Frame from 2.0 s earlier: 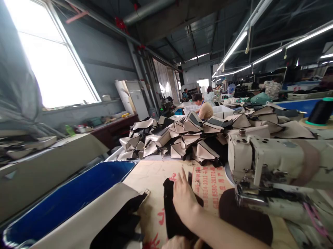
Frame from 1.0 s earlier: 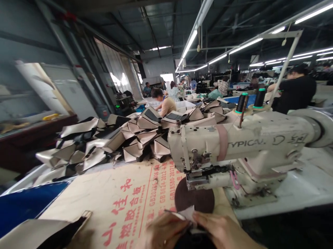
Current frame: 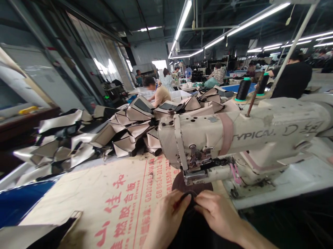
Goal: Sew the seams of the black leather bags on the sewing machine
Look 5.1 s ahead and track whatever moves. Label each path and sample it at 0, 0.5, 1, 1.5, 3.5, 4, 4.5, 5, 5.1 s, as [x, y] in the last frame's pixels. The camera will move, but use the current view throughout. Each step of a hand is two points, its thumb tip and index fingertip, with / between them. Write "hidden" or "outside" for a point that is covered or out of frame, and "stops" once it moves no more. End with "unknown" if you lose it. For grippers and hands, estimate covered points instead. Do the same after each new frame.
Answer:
black and beige leather bag piece: [191, 225] [188, 233] [193, 233] [190, 229] [151, 215] [154, 207] [152, 206] [148, 206] [149, 205]
left hand: [189, 198]/[185, 212] [188, 200]/[186, 209] [174, 218]/[189, 200] [183, 209]/[190, 204] [190, 174]/[178, 176] [183, 175]/[178, 174] [181, 174]/[176, 180] stops
right hand: [198, 207]/[197, 214] [198, 209]/[191, 212] [199, 207]/[191, 207] [197, 207]/[193, 210] [187, 184]/[183, 184] [187, 181]/[182, 182] [186, 179]/[182, 182] stops

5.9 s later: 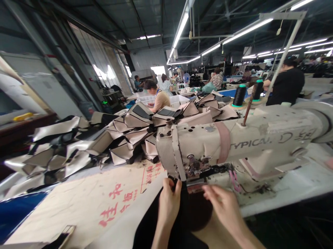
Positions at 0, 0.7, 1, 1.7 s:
black and beige leather bag piece: [148, 220] [149, 222] [149, 223] [151, 213]
left hand: [178, 181]/[175, 184] [179, 182]/[175, 185] [180, 182]/[176, 185] [176, 178]/[175, 177]
right hand: [212, 188]/[209, 189] [284, 190]/[283, 177] [292, 182]/[290, 166] [285, 181]/[286, 167]

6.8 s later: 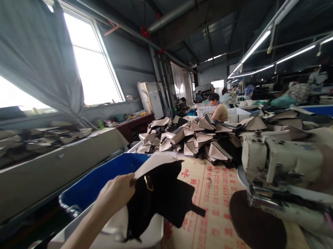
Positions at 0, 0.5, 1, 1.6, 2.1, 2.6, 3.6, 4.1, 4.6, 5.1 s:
black and beige leather bag piece: hidden [261, 247] outside [273, 221] [262, 211] [272, 225] [267, 223] [271, 230] [273, 232] [266, 231]

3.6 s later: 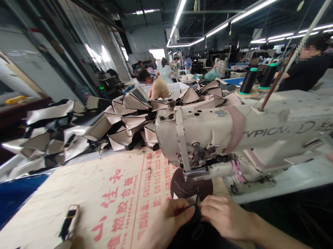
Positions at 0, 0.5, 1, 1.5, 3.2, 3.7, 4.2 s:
black and beige leather bag piece: [194, 230] [197, 238] [200, 236] [194, 237] [146, 221] [150, 208] [145, 207]
left hand: [196, 207]/[191, 223] [187, 220]/[190, 204] [177, 217]/[196, 201] [175, 220]/[183, 203] [188, 181]/[179, 181] [180, 172]/[177, 172] [179, 170]/[177, 173]
right hand: [206, 218]/[201, 220] [206, 212]/[196, 211] [204, 207]/[193, 203] [199, 206]/[194, 206] [189, 182]/[183, 186] [186, 177]/[180, 181] [185, 176]/[183, 187]

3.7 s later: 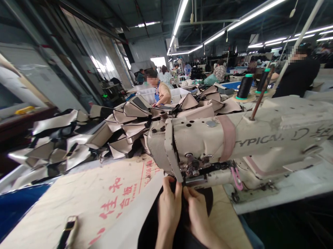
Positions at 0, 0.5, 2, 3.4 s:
black and beige leather bag piece: [147, 220] [143, 219] [145, 220] [147, 211]
left hand: [179, 181]/[175, 181] [177, 179]/[176, 182] [178, 178]/[174, 184] [175, 174]/[173, 174]
right hand: [185, 187]/[179, 191] [183, 185]/[181, 197] [292, 186]/[292, 173] [292, 178]/[294, 164]

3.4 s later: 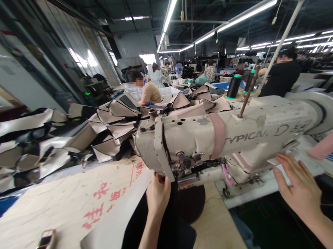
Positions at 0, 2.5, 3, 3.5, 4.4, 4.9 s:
black and beige leather bag piece: [136, 218] hidden outside outside outside outside
right hand: [276, 172]/[277, 158] [164, 221]/[168, 187] [180, 223]/[174, 210] [160, 220]/[160, 217] [171, 213]/[169, 201] outside/[170, 232]

